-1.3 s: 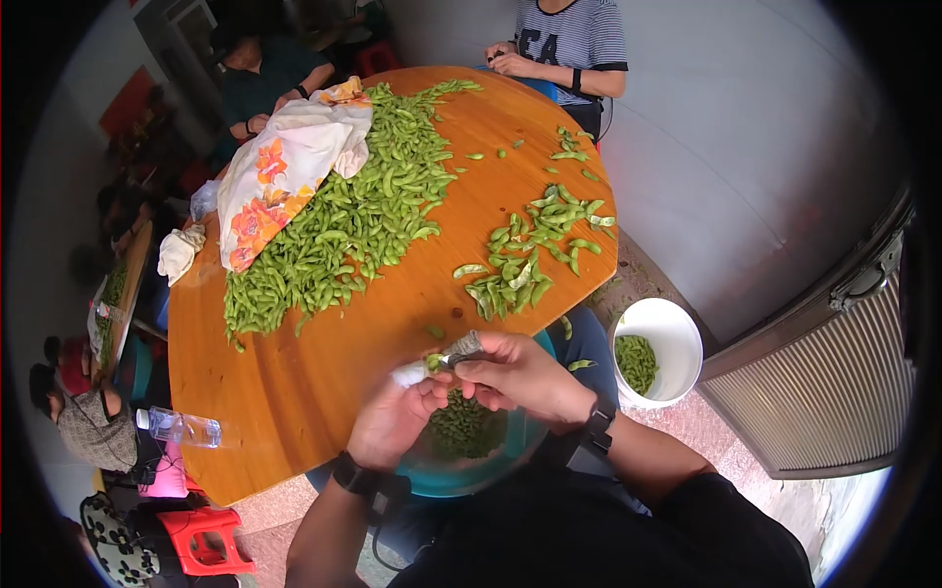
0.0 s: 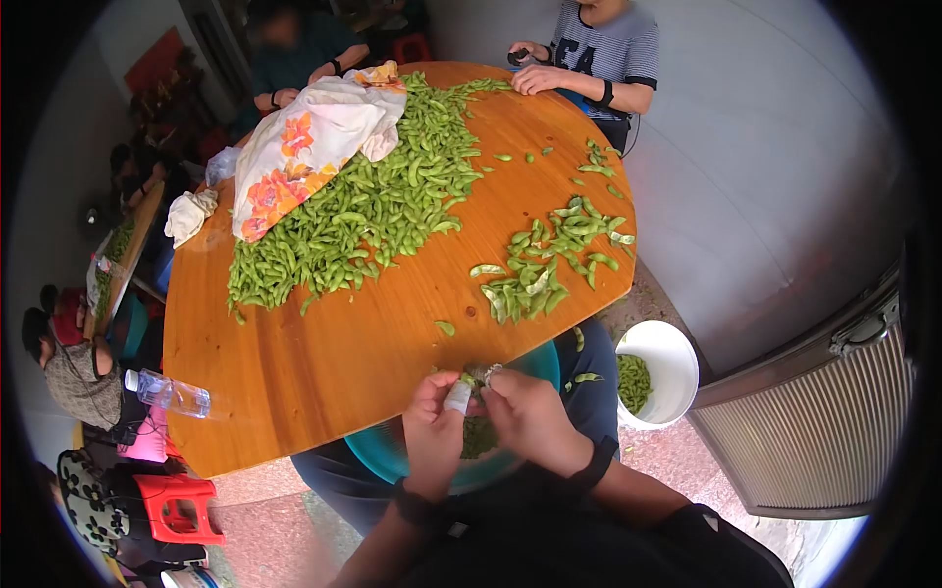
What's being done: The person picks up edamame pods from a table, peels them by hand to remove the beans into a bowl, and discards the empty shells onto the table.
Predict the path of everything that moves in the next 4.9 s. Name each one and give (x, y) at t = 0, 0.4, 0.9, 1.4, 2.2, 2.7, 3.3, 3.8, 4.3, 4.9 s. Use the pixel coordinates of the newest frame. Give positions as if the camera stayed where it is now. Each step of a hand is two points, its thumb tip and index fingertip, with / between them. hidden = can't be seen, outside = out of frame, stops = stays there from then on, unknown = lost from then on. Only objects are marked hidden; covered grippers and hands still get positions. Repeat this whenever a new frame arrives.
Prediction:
green edamame pod: (469, 379) (463, 373) (499, 301) hidden hidden hidden hidden hidden hidden hidden
green edamame pod: hidden hidden hidden hidden (453, 338) (457, 359) (462, 364) (456, 363) (450, 359) hidden
left hand: (463, 388)/(461, 376) (449, 390)/(457, 378) (441, 356)/(448, 337) (388, 255)/(378, 256) (455, 362)/(454, 343) (454, 376)/(454, 368) (451, 377)/(456, 367) (447, 361)/(457, 362) (446, 375)/(459, 366) (388, 360)/(385, 358)
right hand: (488, 393)/(487, 388) (481, 384)/(478, 388) (508, 310)/(515, 309) (503, 321)/(510, 322) (468, 361)/(472, 380) (474, 383)/(474, 395) (479, 380)/(472, 387) (480, 382)/(482, 383) (468, 377)/(469, 376) (460, 388)/(457, 380)

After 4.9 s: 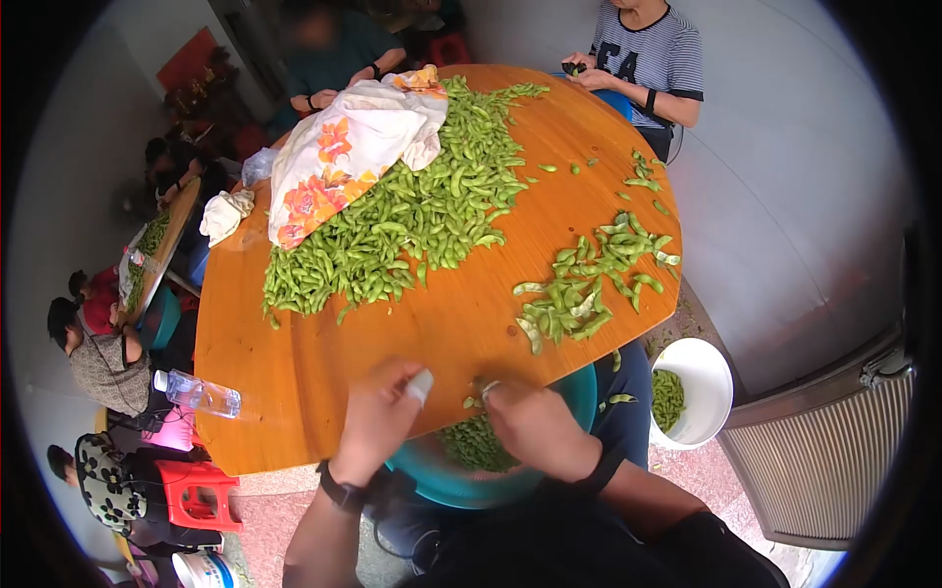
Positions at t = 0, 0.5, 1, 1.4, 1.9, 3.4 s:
green edamame pod: hidden hidden (452, 319) (482, 354) (491, 392) (560, 299)
left hand: (426, 380)/(422, 378) (421, 277)/(414, 271) (446, 328)/(442, 321) (474, 374)/(488, 343) (483, 407)/(493, 371) (472, 443)/(490, 427)
right hand: (496, 411)/(494, 402) (489, 436)/(491, 426) (512, 357)/(515, 364) (508, 368)/(507, 383) (506, 411)/(501, 421) (573, 320)/(578, 338)

